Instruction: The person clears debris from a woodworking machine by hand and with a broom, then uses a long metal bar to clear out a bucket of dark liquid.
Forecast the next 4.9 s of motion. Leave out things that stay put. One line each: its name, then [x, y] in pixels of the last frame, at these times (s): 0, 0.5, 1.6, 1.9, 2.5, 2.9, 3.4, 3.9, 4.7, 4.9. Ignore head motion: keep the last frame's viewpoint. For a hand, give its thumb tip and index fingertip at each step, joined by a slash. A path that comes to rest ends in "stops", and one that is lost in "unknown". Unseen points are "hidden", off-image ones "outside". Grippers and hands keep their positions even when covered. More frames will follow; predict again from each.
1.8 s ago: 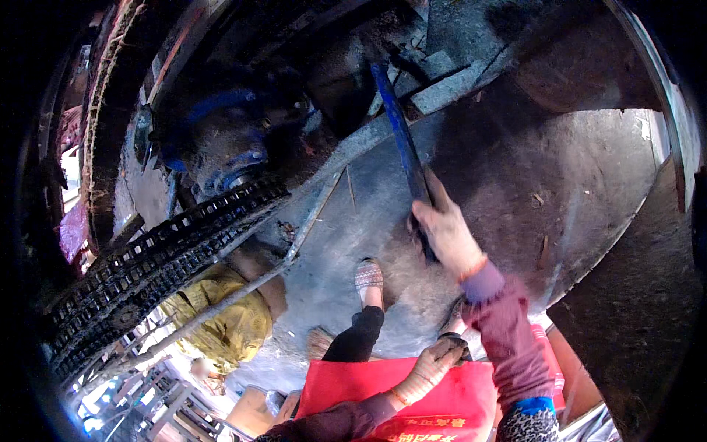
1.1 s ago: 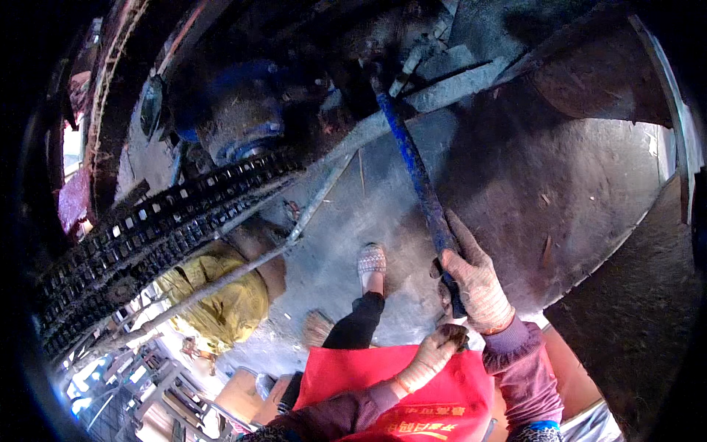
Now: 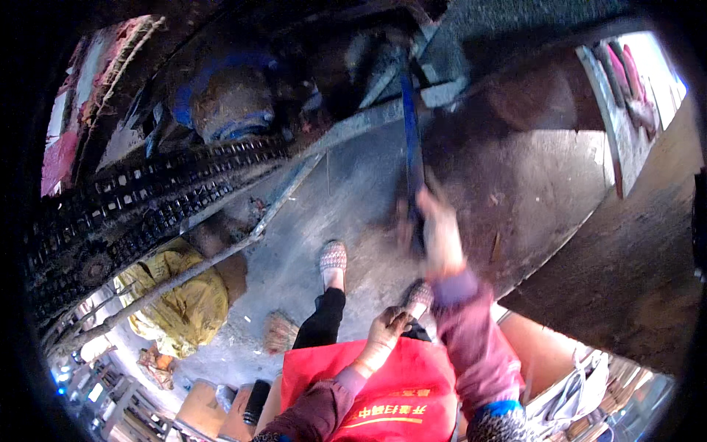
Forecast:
blue-handled metal scraper: [412, 138] [402, 111] [447, 165] [447, 216] [496, 287] [455, 351] [316, 411] outside [401, 429] [410, 428]
straw hand broom with blue grip: [282, 333] [282, 333] [282, 333] [282, 333] [282, 333] [282, 333] [282, 333] [282, 333] [282, 333] [314, 346]
left hand: [408, 316]/[411, 313] [412, 311]/[415, 306] [419, 319]/[420, 317] [414, 317]/[416, 315] [394, 331]/[395, 329] [420, 398]/[408, 375] [346, 417]/[349, 417] outside outside outside
right hand: [427, 182]/[420, 170] [410, 162]/[407, 155] [457, 290]/[474, 234] [452, 378]/[475, 321] [471, 384]/[490, 358] [462, 434]/[469, 416] outside outside [362, 361]/[350, 360] [364, 352]/[353, 344]

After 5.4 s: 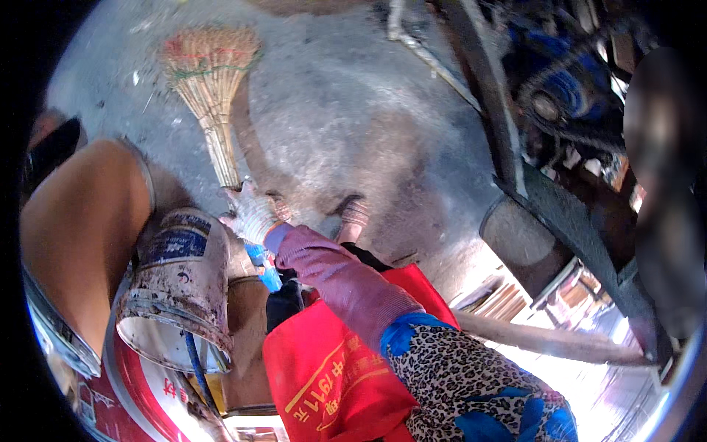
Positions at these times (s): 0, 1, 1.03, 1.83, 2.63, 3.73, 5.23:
straw hand broom with blue grip: [221, 149] [541, 235] [537, 234] [526, 177] [531, 160] [539, 198] [464, 118]
left hand: [200, 405]/[183, 405] [371, 309]/[370, 281] [389, 287]/[390, 259] [431, 110]/[443, 93] [429, 101]/[448, 79] [444, 97]/[451, 83] [454, 172]/[450, 153]
right hand: [226, 219]/[229, 192] [493, 272]/[513, 255] [492, 266]/[511, 250] [508, 193]/[518, 186] [525, 159]/[528, 155] [519, 225]/[526, 211] [444, 145]/[449, 139]

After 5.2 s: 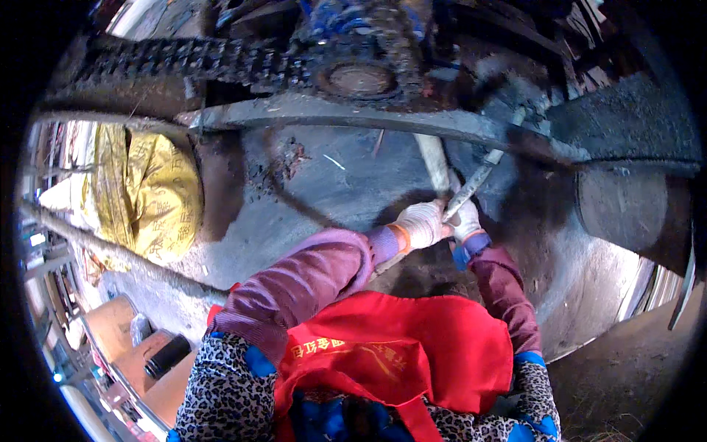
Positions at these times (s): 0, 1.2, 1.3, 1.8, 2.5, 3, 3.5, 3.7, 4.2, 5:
straw hand broom with blue grip: [433, 155] [389, 146] [359, 130] [330, 134] [321, 137] [296, 184] [314, 173] [341, 148] [297, 127] [260, 118]
left hand: [458, 233]/[445, 212] [358, 265]/[359, 253] [360, 266]/[361, 252] [345, 271]/[348, 251] [323, 258]/[322, 240] [323, 253]/[322, 232] [340, 261]/[330, 235] [334, 262]/[323, 238] [332, 266]/[329, 241] [321, 252]/[318, 236]
right hand: [441, 204]/[449, 187] [371, 173]/[394, 161] [347, 155]/[374, 134] [313, 176]/[340, 150] [329, 178]/[343, 143] [348, 244]/[361, 211] [360, 247]/[374, 221] [361, 251]/[375, 229] [285, 170]/[300, 160] [269, 170]/[286, 161]

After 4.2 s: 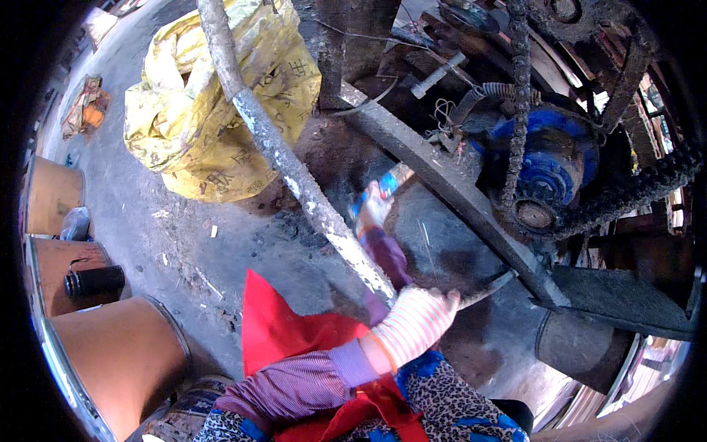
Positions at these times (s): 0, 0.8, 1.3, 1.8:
straw hand broom with blue grip: [402, 173] [376, 141] [395, 159] [393, 169]
left hand: [445, 316]/[447, 295] [432, 300]/[432, 287] [443, 300]/[441, 286] [432, 301]/[434, 284]
right hand: [367, 200]/[381, 200] [352, 189]/[366, 191] [380, 207]/[390, 205] [378, 224]/[390, 223]

